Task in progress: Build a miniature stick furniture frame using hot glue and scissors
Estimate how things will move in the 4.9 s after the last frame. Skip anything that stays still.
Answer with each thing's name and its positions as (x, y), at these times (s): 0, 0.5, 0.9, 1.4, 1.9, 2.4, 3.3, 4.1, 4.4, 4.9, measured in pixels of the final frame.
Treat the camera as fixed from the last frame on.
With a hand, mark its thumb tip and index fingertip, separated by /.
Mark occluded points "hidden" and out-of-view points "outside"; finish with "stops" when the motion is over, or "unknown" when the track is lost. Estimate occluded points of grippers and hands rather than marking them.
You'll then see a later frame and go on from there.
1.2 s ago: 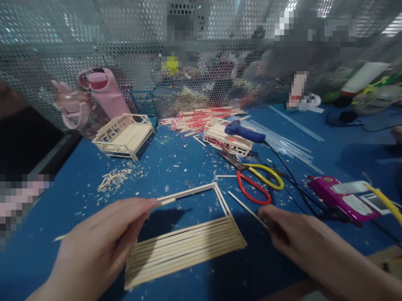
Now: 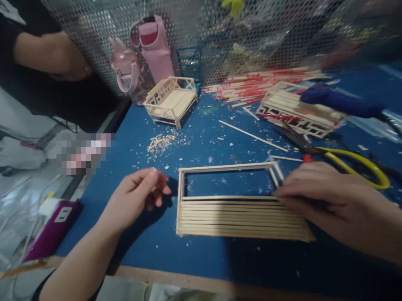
thin wooden stick: (231, 198) (237, 203) (225, 201) (223, 198) (222, 197) (225, 198) (234, 193) (224, 186) (233, 172) hidden
scissors with red and yellow handles: (320, 153) (320, 153) (320, 153) (320, 153) (320, 153) (320, 153) (318, 154) (305, 152) (317, 159) (333, 194)
left hand: (164, 169)/(168, 183) (180, 190)/(177, 171) (185, 196)/(178, 169) (187, 185)/(183, 164) (188, 185)/(182, 162) (192, 184)/(186, 162) unknown
right hand: (284, 197)/(279, 202) (279, 197)/(272, 202) (299, 183)/(281, 191) (303, 189)/(292, 197) (306, 189)/(288, 195) (320, 190)/(312, 195) (323, 166)/(328, 164) (329, 168)/(319, 153) (335, 173)/(333, 143) (360, 216)/(347, 160)

